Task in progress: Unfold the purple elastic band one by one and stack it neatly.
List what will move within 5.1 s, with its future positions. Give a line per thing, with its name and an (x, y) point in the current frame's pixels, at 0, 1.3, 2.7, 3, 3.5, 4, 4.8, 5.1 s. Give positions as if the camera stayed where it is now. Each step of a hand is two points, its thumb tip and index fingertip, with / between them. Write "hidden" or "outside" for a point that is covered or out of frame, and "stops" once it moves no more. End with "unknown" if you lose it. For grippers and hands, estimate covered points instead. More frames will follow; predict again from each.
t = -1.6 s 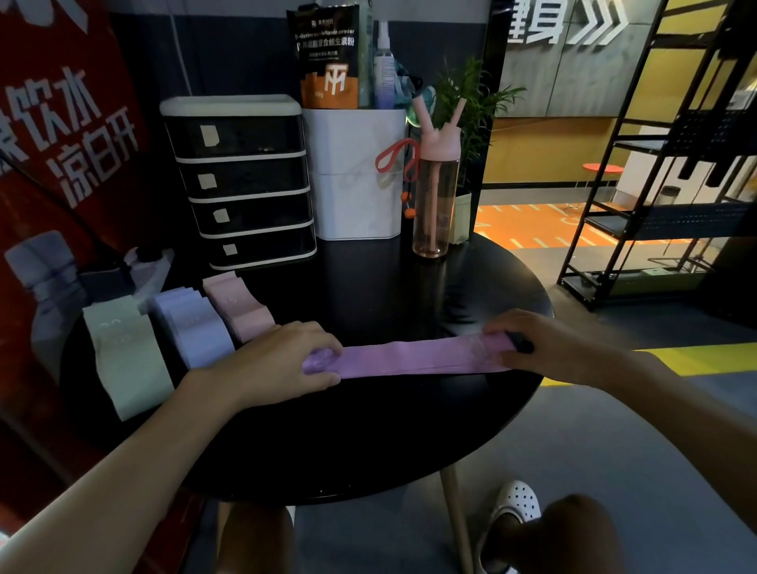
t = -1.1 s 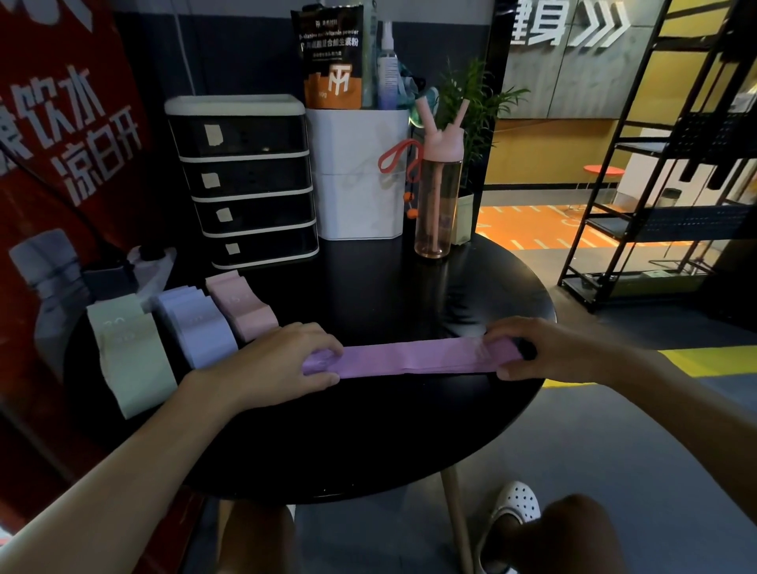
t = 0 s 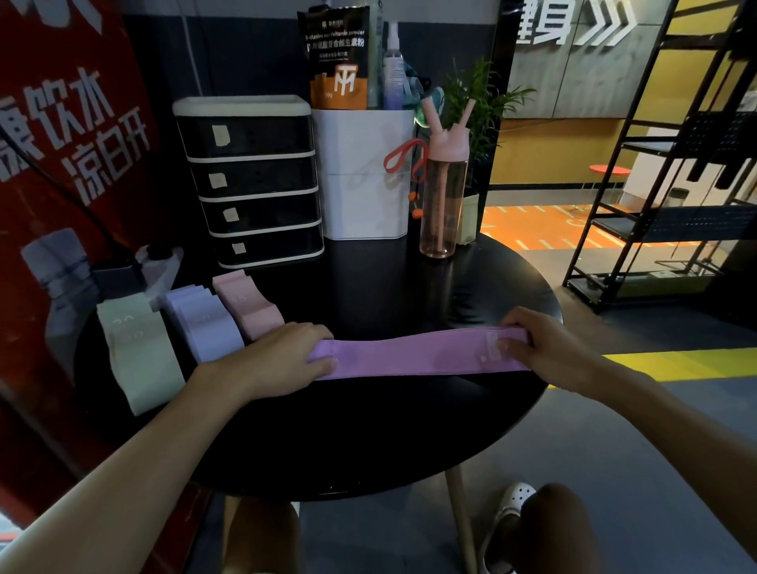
purple elastic band stack: (420, 354) (418, 332) (403, 278) (391, 260) (376, 205) (418, 319) (401, 370) (402, 374)
left hand: (335, 358)/(331, 347) (323, 333)/(330, 326) (376, 211)/(328, 171) (388, 283)/(392, 283) (356, 234)/(361, 235) (397, 376)/(407, 382) (360, 335)/(370, 337) (384, 351)/(371, 336)
right hand: (500, 342)/(500, 339) (511, 322)/(507, 322) (383, 209)/(388, 210) (375, 161)/(370, 156) (392, 126)/(387, 119) (424, 270)/(421, 268) (391, 337)/(389, 325) (391, 344)/(400, 311)

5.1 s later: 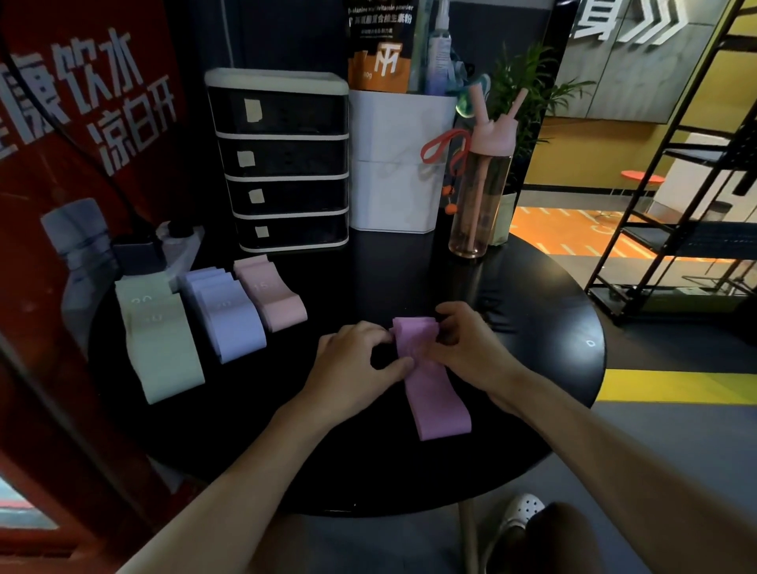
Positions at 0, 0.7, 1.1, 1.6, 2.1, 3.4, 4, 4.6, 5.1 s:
purple elastic band stack: (429, 381) (431, 382) (435, 352) (423, 353) (420, 356) (371, 303) (323, 271) (320, 292) (320, 290)
left hand: (413, 356)/(398, 338) (415, 356)/(389, 329) (435, 372)/(424, 358) (392, 359)/(412, 327) (384, 365)/(400, 343) (381, 260)/(387, 243) (304, 230)/(307, 220) (301, 263)/(303, 256) (305, 271)/(304, 263)
right hand: (419, 348)/(430, 313) (415, 348)/(405, 335) (444, 314)/(440, 296) (448, 368)/(442, 338) (447, 365)/(455, 349) (372, 272)/(391, 217) (334, 293)/(345, 274) (312, 309)/(346, 269) (317, 309)/(342, 270)

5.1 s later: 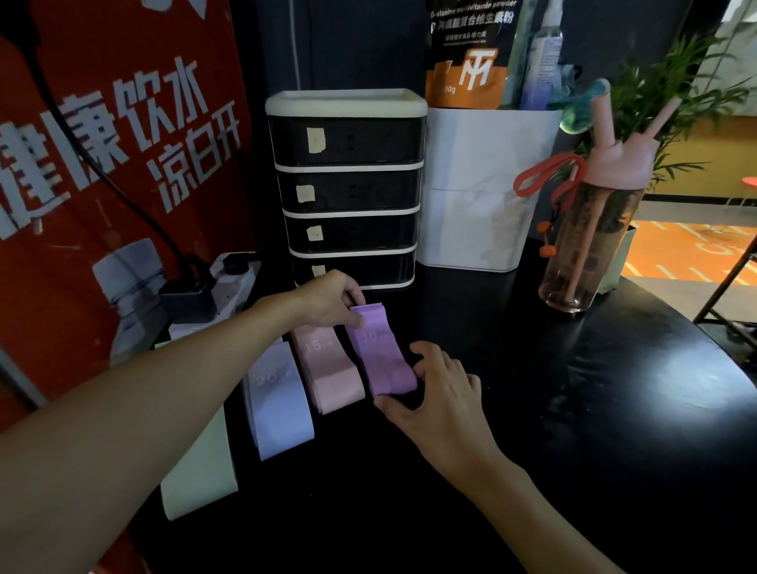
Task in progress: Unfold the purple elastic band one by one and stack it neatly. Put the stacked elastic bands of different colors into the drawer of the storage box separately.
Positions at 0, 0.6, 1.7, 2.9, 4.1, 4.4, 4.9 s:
four-drawer storage box: (349, 193) (349, 193) (345, 190) (617, 264) (585, 276) stops
left hand: (364, 324)/(364, 312) (362, 311)/(358, 295) (312, 167)/(272, 137) (500, 180)/(483, 87) (410, 303)/(420, 289) (374, 311)/(372, 297) (370, 325)/(358, 323)
right hand: (377, 389)/(410, 335) (386, 380)/(407, 344) (378, 184)/(404, 138) (737, 288)/outside (582, 374)/(626, 313) (430, 419)/(424, 380) (376, 431)/(400, 350)

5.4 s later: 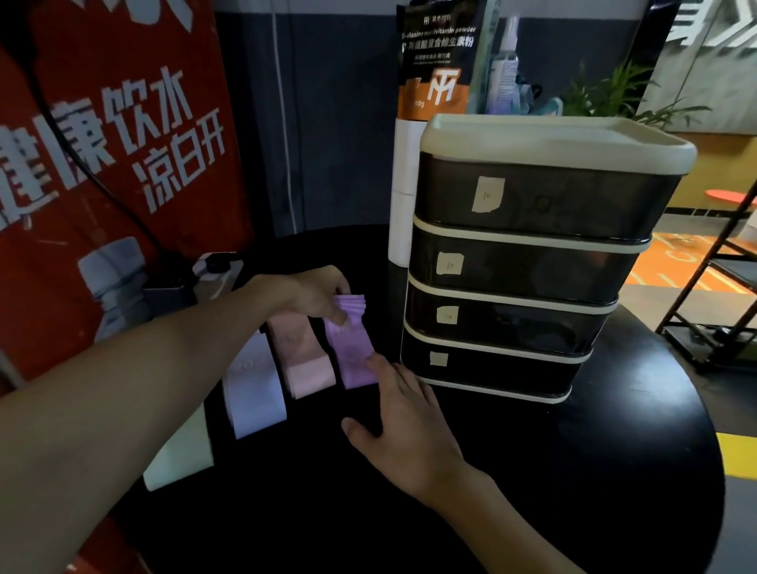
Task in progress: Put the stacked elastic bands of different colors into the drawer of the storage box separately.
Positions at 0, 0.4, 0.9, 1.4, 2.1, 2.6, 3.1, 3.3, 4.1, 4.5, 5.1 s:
purple elastic band stack: (352, 344) (359, 337) (435, 393) (467, 425) (476, 430) (480, 438) (475, 439) (481, 447) (480, 460) stops
four-drawer storage box: (526, 263) (526, 263) (526, 263) (526, 263) (526, 263) (526, 263) (526, 263) (526, 263) (526, 263) (513, 273) (485, 259)
translucent drawer labeled 10: (542, 201) (542, 201) (542, 201) (542, 201) (542, 201) (542, 201) (542, 201) (542, 201) (542, 201) (542, 201) (502, 189)
left hand: (349, 325)/(343, 314) (353, 307)/(367, 284) (410, 380)/(412, 325) (427, 429)/(439, 379) (436, 431)/(450, 386) (435, 434)/(442, 414) (424, 431)/(424, 413) (425, 431)/(420, 390) (433, 403)/(442, 382) (470, 236)/(423, 174) (452, 247)/(413, 165)
right hand: (342, 412)/(365, 342) (351, 404)/(363, 358) (463, 454)/(474, 456) (511, 465)/(515, 423) (519, 459)/(518, 400) (530, 453)/(513, 430) (531, 447)/(531, 434) (539, 442)/(546, 405) (542, 417)/(537, 401) (599, 256)/(642, 206) (547, 243)/(570, 200)

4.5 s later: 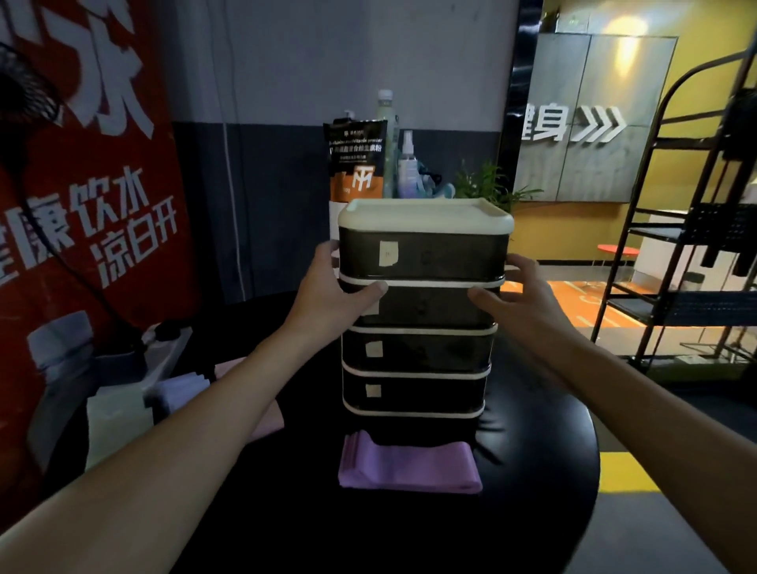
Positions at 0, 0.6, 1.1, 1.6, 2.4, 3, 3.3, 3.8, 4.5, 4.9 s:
purple elastic band stack: (409, 466) (409, 466) (409, 466) (409, 466) (408, 465) (411, 475) (409, 471) (407, 472) (402, 424) (424, 204)
four-drawer storage box: (420, 310) (398, 301) (398, 308) stops
translucent drawer labeled 10: (423, 256) (399, 249) (403, 260) (404, 272) (407, 278) stops
left hand: (383, 284)/(346, 242) (369, 292)/(338, 236) (353, 307)/(322, 248) (346, 318)/(317, 259) (373, 458)/(372, 425) (372, 472)/(378, 426) (366, 467)/(379, 419) (376, 469)/(379, 436) (353, 418)/(359, 394) (360, 223)/(367, 194)
right hand: (473, 291)/(495, 255) (437, 284)/(452, 255) (464, 316)/(476, 270) (471, 319)/(487, 267) (438, 455)/(444, 418) (450, 477)/(456, 457) (447, 474)/(441, 424) (439, 476)/(430, 429) (442, 416)/(446, 392) (462, 216)/(466, 197)

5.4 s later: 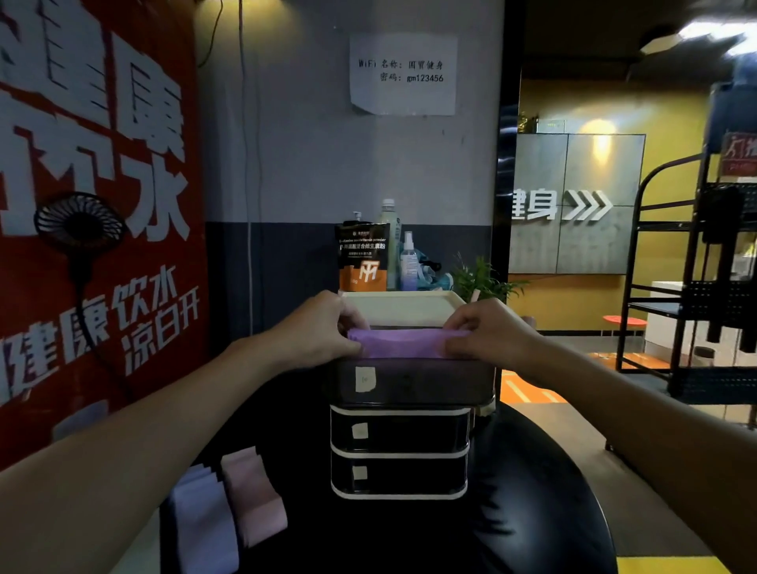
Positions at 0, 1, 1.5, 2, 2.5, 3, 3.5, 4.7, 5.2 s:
purple elastic band stack: (407, 347) (400, 364) (400, 364) (400, 364) hidden hidden hidden hidden hidden
translucent drawer labeled 10: (409, 380) (408, 383) (408, 378) (403, 366) (400, 349) stops
left hand: (363, 352)/(373, 341) (379, 366)/(377, 310) (378, 365)/(376, 308) (377, 356)/(364, 306) (373, 341)/(357, 310) (367, 341)/(349, 309) (346, 358)/(335, 315) (251, 474)/(244, 442) (249, 469)/(259, 435)
right hand: (438, 344)/(442, 340) (443, 357)/(439, 312) (444, 377)/(447, 311) (433, 367)/(445, 310) (428, 348)/(452, 308) (429, 343)/(458, 313) (421, 351)/(447, 312) (257, 556)/(260, 496) (256, 557)/(259, 498)

